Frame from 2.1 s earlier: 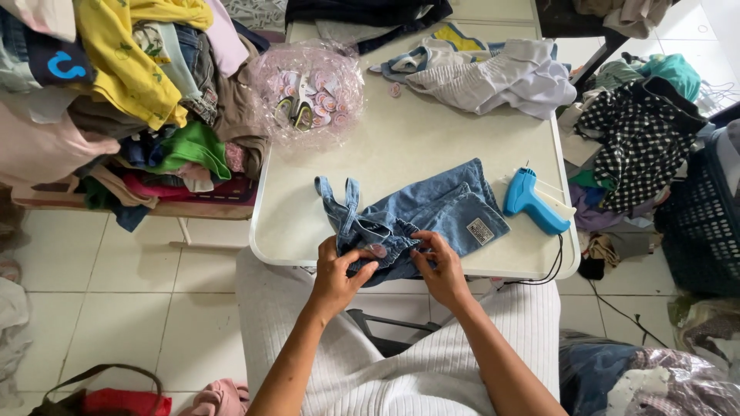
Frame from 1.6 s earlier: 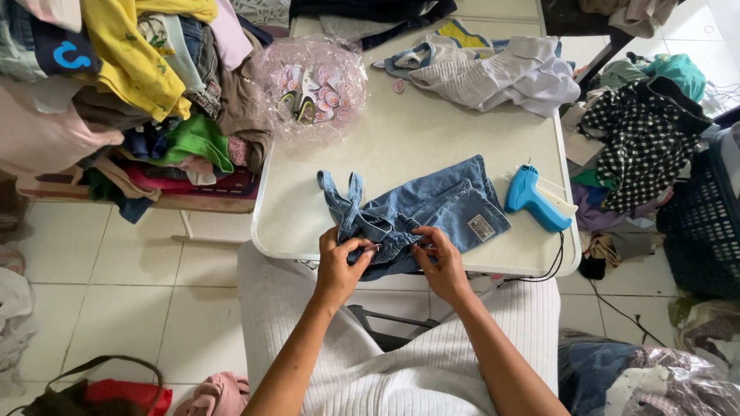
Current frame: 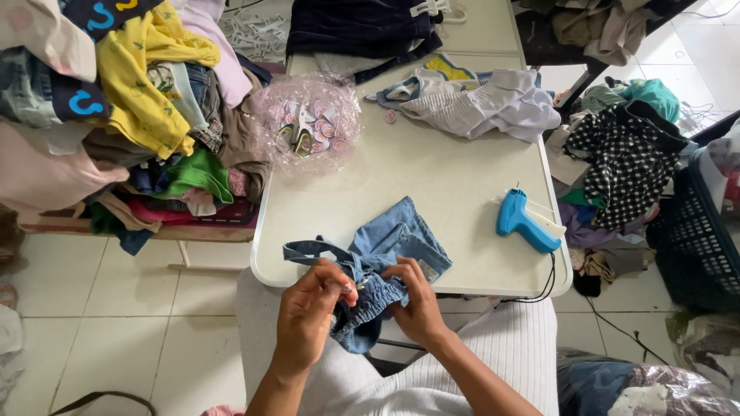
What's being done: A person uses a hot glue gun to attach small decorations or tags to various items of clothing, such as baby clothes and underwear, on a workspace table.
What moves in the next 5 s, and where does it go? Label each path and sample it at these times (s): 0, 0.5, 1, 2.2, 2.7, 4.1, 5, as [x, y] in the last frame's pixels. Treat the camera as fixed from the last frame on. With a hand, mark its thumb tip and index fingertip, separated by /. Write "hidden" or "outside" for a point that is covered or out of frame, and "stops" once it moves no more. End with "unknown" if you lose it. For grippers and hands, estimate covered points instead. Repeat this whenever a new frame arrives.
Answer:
blue denim overalls: [379, 263] [386, 241] [373, 229] [476, 86] [478, 83] [477, 91] [477, 91]
left hand: [334, 281]/[350, 286] [286, 244]/[291, 238] [251, 242]/[251, 235] [390, 118]/[386, 110] [386, 121]/[387, 123] [385, 255]/[384, 257] [304, 155]/[308, 146]
right hand: [398, 306]/[387, 278] [391, 273]/[434, 204] [426, 260]/[423, 251] [522, 114]/[524, 95] [504, 135]/[518, 105] [410, 280]/[414, 252] [409, 278]/[414, 256]

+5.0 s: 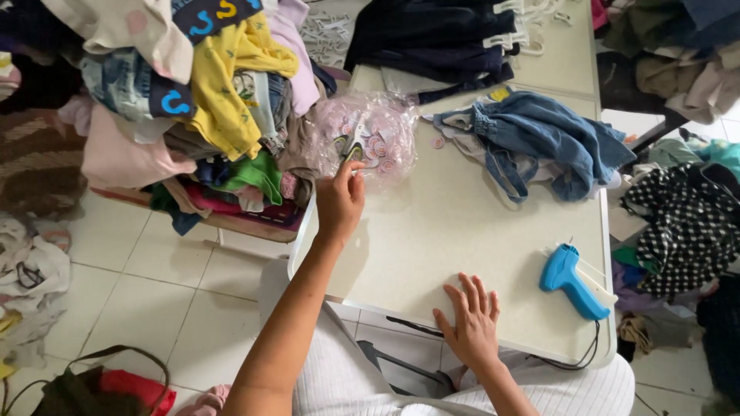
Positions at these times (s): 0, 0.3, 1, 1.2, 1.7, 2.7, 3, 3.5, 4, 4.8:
pale pink strawberry-print shorts: [133, 29] [133, 29] [253, 45] [432, 259] [435, 280] [437, 303] [452, 255] [443, 238] [442, 245] [454, 307]
left hand: [357, 175]/[363, 168] [208, 72]/[199, 49] outside/[194, 3] [387, 195]/[393, 206] [370, 275]/[360, 249] [394, 276]/[392, 264] [394, 218]/[393, 214] [380, 297]/[384, 286] [399, 284]/[401, 279] [406, 264]/[411, 272]
right hand: [437, 312]/[445, 290] [438, 311]/[446, 292] [424, 307]/[430, 272] [446, 310]/[446, 256] [498, 290]/[518, 272] [486, 281]/[493, 260] [518, 240]/[518, 232] [482, 316]/[480, 306] [454, 301]/[459, 293] [511, 287]/[506, 291]

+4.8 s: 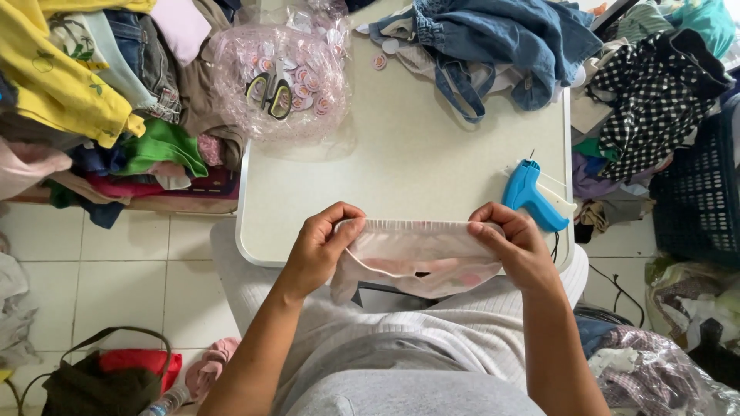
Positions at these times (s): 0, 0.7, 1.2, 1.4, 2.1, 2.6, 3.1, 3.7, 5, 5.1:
pale pink strawberry-print shorts: [416, 257] [418, 186] [406, 189] [406, 191] [383, 226] [368, 234] [375, 242] [391, 241] [409, 241] [410, 232]
left hand: [358, 227]/[365, 232] [323, 167]/[340, 140] [350, 252]/[343, 224] [364, 245]/[363, 230] [410, 241]/[410, 229] [343, 195]/[406, 171] [376, 197]/[406, 187] [366, 198]/[399, 188] [327, 191]/[365, 186] [329, 189]/[367, 185]
right hand: [472, 228]/[467, 232] [499, 167]/[505, 158] [456, 248]/[452, 239] [450, 248]/[450, 234] [386, 297]/[386, 297] [450, 252]/[447, 256] [457, 235]/[454, 244] [489, 218]/[480, 220] [498, 250]/[495, 202] [490, 261]/[490, 188]

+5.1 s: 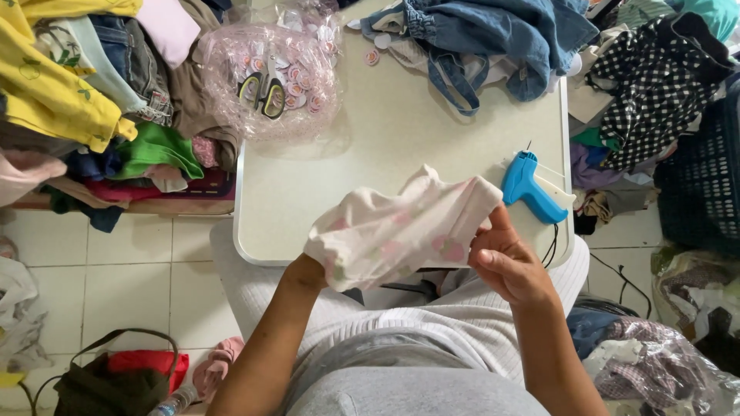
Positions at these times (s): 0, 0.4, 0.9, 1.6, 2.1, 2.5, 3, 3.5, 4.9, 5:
pale pink strawberry-print shorts: [402, 229] [386, 226] [369, 206] [426, 213] [422, 230] [418, 243] [433, 238] [426, 233] [402, 234] [402, 233]
left hand: [321, 189]/[360, 183] [326, 180]/[396, 172] [323, 177]/[404, 164] [376, 255]/[379, 241] [354, 234]/[362, 223] [352, 234]/[355, 222] [360, 249]/[363, 232] [348, 232]/[347, 222] [335, 239]/[338, 230] [335, 242]/[339, 228]
right hand: [481, 256]/[480, 183] [504, 251]/[500, 173] [394, 270]/[402, 230] [503, 200]/[504, 195] [511, 231]/[514, 232] [510, 227]/[499, 228] [527, 232]/[527, 203] [517, 221]/[519, 206] [480, 241]/[478, 235] [483, 239]/[480, 235]

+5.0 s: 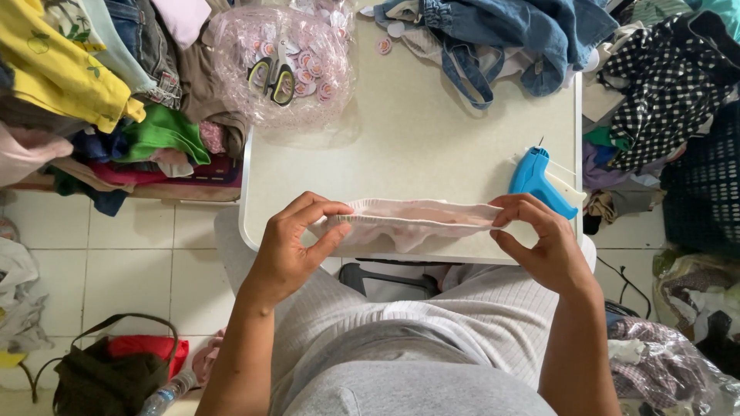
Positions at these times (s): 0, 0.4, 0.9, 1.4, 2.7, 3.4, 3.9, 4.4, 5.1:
pale pink strawberry-print shorts: [414, 224] [414, 225] [422, 232] [429, 201] [411, 180] [434, 236] [426, 209] stops
left hand: [349, 230]/[353, 216] [345, 227]/[348, 214] [344, 226]/[347, 216] [344, 179]/[350, 168] [380, 227]/[379, 224] [403, 221]/[409, 229] [391, 234]/[393, 209] [346, 170]/[353, 163] [320, 82]/[321, 77]
right hand: [496, 232]/[493, 228] [504, 235]/[504, 230] [512, 237]/[513, 229] [520, 190]/[524, 188] [421, 238]/[426, 225] [460, 202]/[459, 197] [393, 231]/[400, 201] [391, 212]/[395, 187] [392, 211]/[396, 187]

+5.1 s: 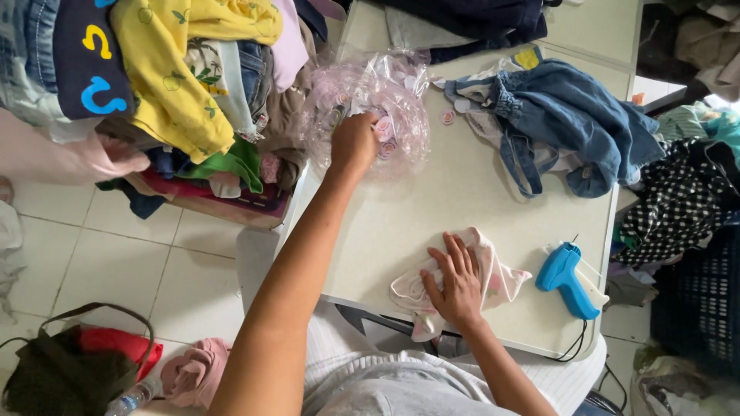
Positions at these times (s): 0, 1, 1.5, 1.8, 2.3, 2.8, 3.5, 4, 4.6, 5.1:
pale pink strawberry-print shorts: [465, 277] [465, 277] [465, 277] [465, 277] [465, 277] [465, 277] [465, 277] [465, 277] [465, 277] [450, 282]
small round paper tag: hidden [377, 175] [495, 301] [503, 307] [504, 303] [495, 300] [479, 299] [493, 322] [555, 314] [479, 266]
small round paper tag: hidden [375, 175] [454, 277] [462, 296] [480, 308] [469, 298] [478, 299] [492, 322] [553, 313] [479, 266]
left hand: [375, 133]/[377, 127] [383, 175]/[380, 160] [456, 292]/[458, 285] [462, 302]/[461, 301] [474, 324]/[484, 298] [467, 311]/[478, 289] [487, 335]/[477, 299] [485, 328]/[482, 328] [426, 271]/[421, 257] [398, 281]/[396, 275]
right hand: [422, 273]/[430, 251] [430, 275]/[438, 255] [498, 307]/[484, 317] [507, 313]/[492, 325] [509, 307]/[492, 322] [499, 306]/[484, 320] [485, 303]/[474, 315] [496, 329]/[477, 340] [566, 312]/[555, 316] [481, 263]/[480, 261]

